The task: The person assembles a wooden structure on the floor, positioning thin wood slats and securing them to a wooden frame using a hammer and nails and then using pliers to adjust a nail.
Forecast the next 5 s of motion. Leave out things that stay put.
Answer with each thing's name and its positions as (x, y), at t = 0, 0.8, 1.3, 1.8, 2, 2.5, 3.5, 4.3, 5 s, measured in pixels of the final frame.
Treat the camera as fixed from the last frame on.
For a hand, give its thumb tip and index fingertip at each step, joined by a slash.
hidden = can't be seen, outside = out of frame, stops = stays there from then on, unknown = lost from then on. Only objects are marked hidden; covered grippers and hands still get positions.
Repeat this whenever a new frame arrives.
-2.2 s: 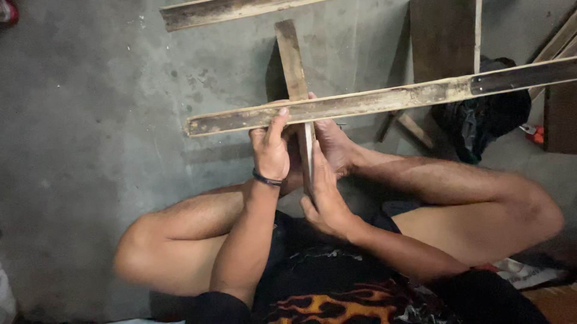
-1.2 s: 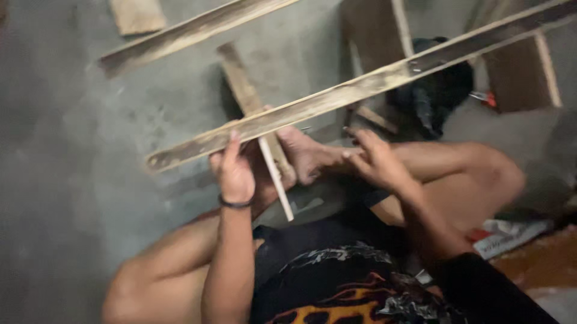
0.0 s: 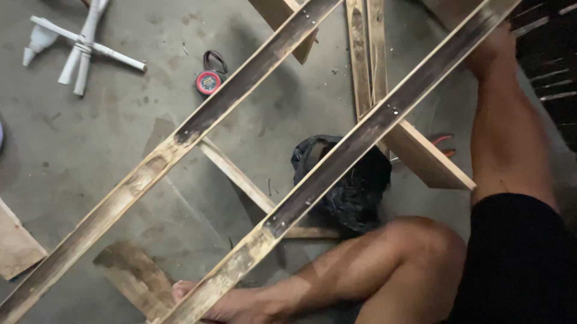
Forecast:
bamboo rail frame with wooden shelves: hidden hidden hidden hidden (245, 266) (266, 275) (269, 262) (267, 273) (270, 257)
thick brown wooden block: (144, 283) (144, 283) (144, 283) (144, 283) (144, 283) (144, 283) (144, 283) (144, 283) (174, 310)
long dark knife: hidden hidden (483, 79) (461, 146) (388, 277) hidden hidden hidden hidden
right hand: (468, 48)/(495, 13) (460, 14)/(455, 7) (485, 90)/(505, 85) (467, 165)/(483, 161) (325, 229)/(322, 220) outside outside outside outside/(231, 321)

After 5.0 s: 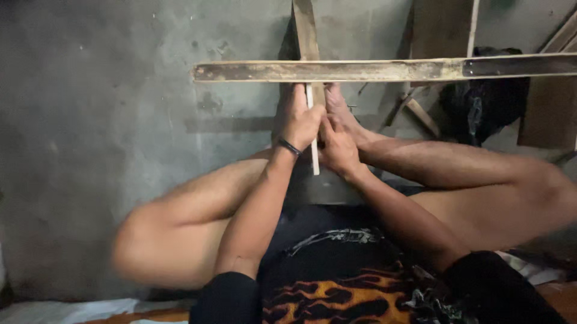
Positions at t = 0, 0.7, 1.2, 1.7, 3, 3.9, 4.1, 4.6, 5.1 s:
small pale wooden board: (314, 129) (307, 127) (301, 121) (293, 113) (257, 135) (273, 146) (279, 144) (286, 139) (310, 135)
thick brown wooden block: (311, 54) (295, 49) (300, 36) (300, 36) (300, 36) (294, 83) (294, 85) (286, 52) (286, 52)
left hand: (318, 105)/(309, 80) (314, 105)/(295, 69) (309, 103)/(301, 70) (292, 102)/(285, 54) (247, 111)/(261, 93) (285, 121)/(276, 91) (294, 121)/(281, 87) (301, 120)/(282, 88) (257, 79)/(262, 81)
right hand: (313, 143)/(323, 111) (301, 142)/(303, 126) (307, 116)/(301, 102) (285, 132)/(307, 77) (317, 116)/(336, 68) (287, 142)/(303, 115) (289, 145)/(302, 121) (305, 142)/(316, 118) (308, 177)/(313, 134)

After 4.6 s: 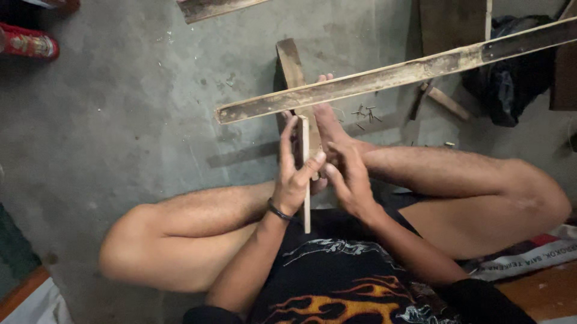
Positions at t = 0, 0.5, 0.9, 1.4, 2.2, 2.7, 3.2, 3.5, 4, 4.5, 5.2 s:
small pale wooden board: (306, 174) (329, 165) (321, 155) (318, 152) (310, 142) (309, 137) (307, 127) (306, 126) (306, 126) (308, 130) (313, 128)
left hand: (319, 157)/(295, 121) (269, 118)/(274, 114) (263, 111)/(262, 105) (290, 109)/(272, 92) (282, 106)/(281, 101) (283, 104)/(279, 98) (285, 104)/(281, 97) (284, 102)/(282, 96) (282, 101)/(279, 95) (283, 101)/(282, 95) (281, 106)/(278, 98)
right hand: (324, 167)/(332, 141) (332, 209)/(331, 161) (324, 200)/(325, 158) (320, 200)/(324, 156) (314, 179)/(314, 139) (311, 176)/(313, 134) (313, 173)/(312, 132) (312, 175)/(311, 132) (313, 175)/(311, 132) (313, 178)/(312, 136) (309, 174)/(319, 131)

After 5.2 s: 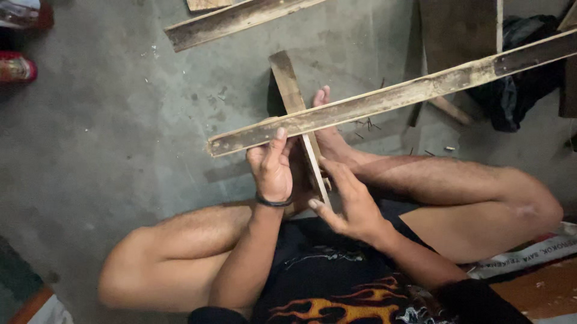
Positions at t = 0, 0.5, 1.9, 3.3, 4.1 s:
small pale wooden board: (316, 165) (321, 183) stops
small nail: hidden hidden hidden (423, 202) (365, 183)
left hand: (279, 133)/(276, 123) (274, 160)/(264, 147) (260, 186)/(254, 181) (408, 205)/(409, 191) (357, 188)/(366, 173)
right hand: (313, 203)/(321, 159) (377, 133)/(379, 126) (296, 155)/(313, 105) (437, 197)/(441, 177) (437, 120)/(451, 106)

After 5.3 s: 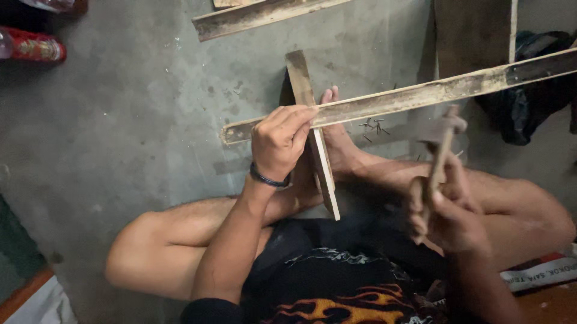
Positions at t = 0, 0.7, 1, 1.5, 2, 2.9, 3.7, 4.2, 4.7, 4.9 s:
wooden-handled hammer: (442, 153) (413, 145) (394, 141) (381, 135) (359, 133) (345, 132) (369, 133) (350, 129) (407, 139) (393, 141)
left hand: (309, 118)/(314, 108) (309, 117)/(312, 107) (307, 118)/(313, 104) (309, 119)/(313, 106) (310, 118)/(298, 91) (308, 117)/(292, 88) (310, 119)/(291, 89) (307, 118)/(291, 86) (325, 157)/(295, 130) (326, 137)/(305, 104)
right hand: (439, 201)/(439, 152) (394, 182)/(402, 151) (398, 176)/(393, 158) (385, 175)/(399, 141) (370, 167)/(374, 145) (364, 170)/(356, 146) (374, 165)/(365, 151) (363, 167)/(359, 146) (404, 177)/(421, 152) (392, 179)/(410, 152)

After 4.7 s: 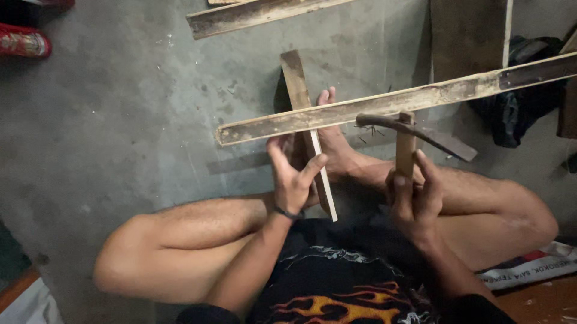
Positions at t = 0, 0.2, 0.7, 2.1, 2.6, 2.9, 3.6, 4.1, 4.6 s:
bamboo rail frame with wooden shelves: (473, 86) (469, 88) (463, 79) (425, 85) (435, 89) (439, 87) (439, 90) (444, 89) (450, 88)
small pale wooden board: (322, 175) (321, 178) (318, 174) (309, 159) (308, 166) (308, 169) (308, 176) (311, 178) (313, 178)
wooden-handled hammer: (406, 140) (392, 142) (348, 91) (361, 102) (399, 100) (405, 132) (364, 179) (410, 184) (441, 201)
left hand: (324, 157)/(292, 130) (324, 137)/(303, 103) (320, 128)/(318, 113) (332, 131)/(312, 118) (331, 135)/(328, 116) (332, 142)/(324, 127) (333, 135)/(324, 119) stops
right hand: (401, 177)/(419, 153) (390, 179)/(408, 153) (337, 128)/(348, 116) (348, 127)/(351, 104) (371, 136)/(389, 91) (375, 156)/(385, 127) (380, 180)/(385, 156) (373, 195)/(379, 176) (362, 187)/(368, 169)

